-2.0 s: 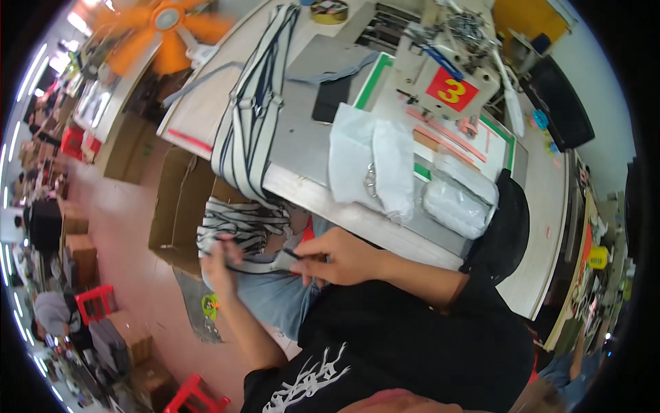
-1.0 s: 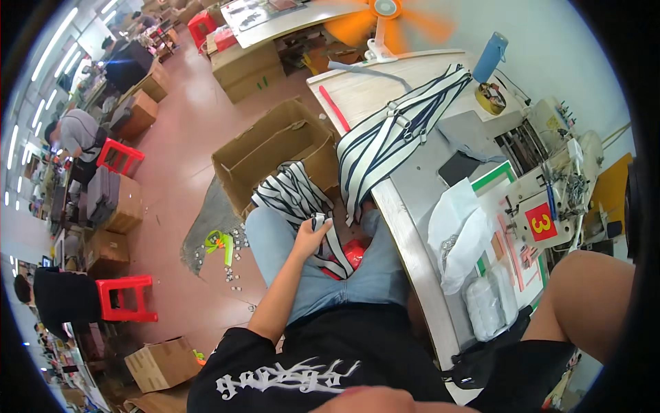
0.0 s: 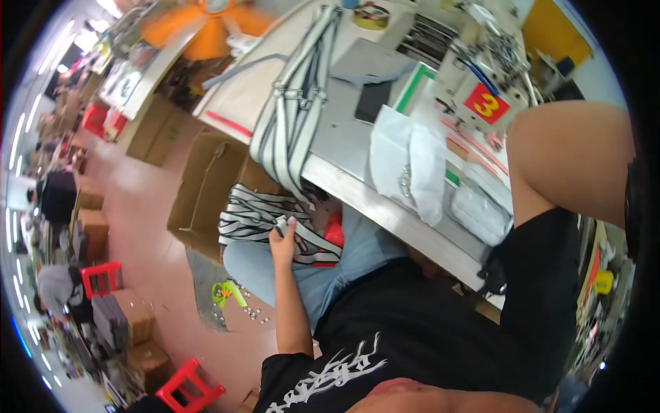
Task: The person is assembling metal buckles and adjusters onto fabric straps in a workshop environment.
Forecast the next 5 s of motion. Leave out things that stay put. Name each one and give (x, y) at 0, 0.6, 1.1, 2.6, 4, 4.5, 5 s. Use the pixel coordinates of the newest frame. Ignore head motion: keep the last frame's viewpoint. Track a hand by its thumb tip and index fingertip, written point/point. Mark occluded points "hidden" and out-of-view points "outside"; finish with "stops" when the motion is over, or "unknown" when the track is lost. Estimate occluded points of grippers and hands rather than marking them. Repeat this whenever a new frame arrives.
white and navy striped strap with metal adjuster: (307, 240) (311, 233) (297, 231) (319, 227) (305, 221) (318, 225) (309, 214)
small metal ring: hidden hidden hidden (420, 177) (329, 214) hidden hidden
left hand: (293, 220)/(295, 228) (294, 219)/(296, 225) (300, 221)/(301, 223) (322, 218)/(320, 215) (331, 223)/(324, 213) (298, 209)/(310, 199) (299, 202)/(304, 181)
right hand: (546, 169)/(527, 114) (547, 156)/(532, 95) unknown

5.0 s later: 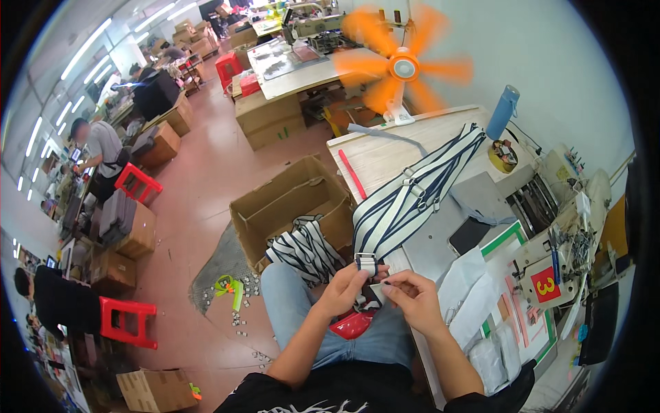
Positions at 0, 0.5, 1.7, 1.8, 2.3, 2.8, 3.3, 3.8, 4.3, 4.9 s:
white and navy striped strap with metal adjuster: (369, 289) (381, 287) (386, 288) (385, 289) (390, 290) (368, 277) (328, 261) (322, 297) (331, 280) (356, 224)
left hand: (368, 275)/(383, 262) (371, 286)/(388, 267) (375, 292)/(376, 280) (376, 293)/(378, 281) (375, 288)/(379, 279) (347, 280)/(370, 258) (280, 230)/(294, 221) (208, 253)/(203, 247) (281, 249)/(280, 253) (243, 223)/(243, 232)
right hand: (386, 291)/(387, 282) (391, 282)/(393, 271) (391, 286)/(396, 276) (389, 288)/(394, 278) (383, 295)/(388, 271) (380, 297)/(393, 278) (383, 308)/(393, 290) (358, 318)/(361, 295) (364, 320)/(366, 296) (460, 218)/(461, 200)

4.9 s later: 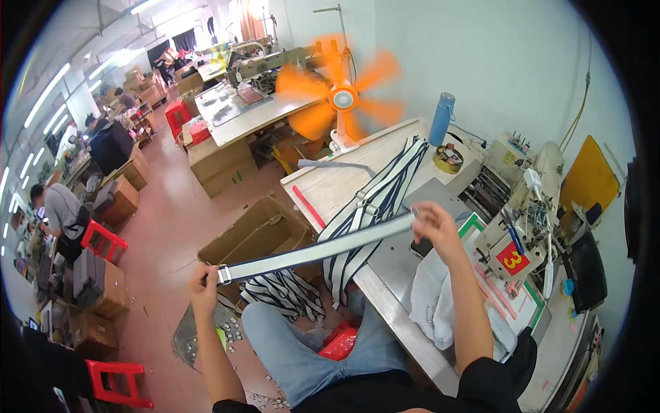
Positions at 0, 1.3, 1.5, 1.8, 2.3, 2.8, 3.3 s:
white and navy striped strap with metal adjuster: (320, 251) (354, 241) stops
white and navy striped strap: hidden hidden hidden hidden (257, 295) (245, 296) (241, 293)
left hand: (215, 268)/(216, 277) (291, 295)/(293, 292) (279, 293)/(281, 289) (258, 296)/(258, 292) (249, 292)/(247, 295) (239, 301)/(234, 288) (192, 267)/(186, 259)
right hand: (415, 224)/(413, 209) (411, 157)/(407, 158) (383, 234)/(382, 236) (369, 344)/(367, 339) (355, 345)/(352, 347) (307, 322)/(303, 315) (290, 327)/(290, 327)

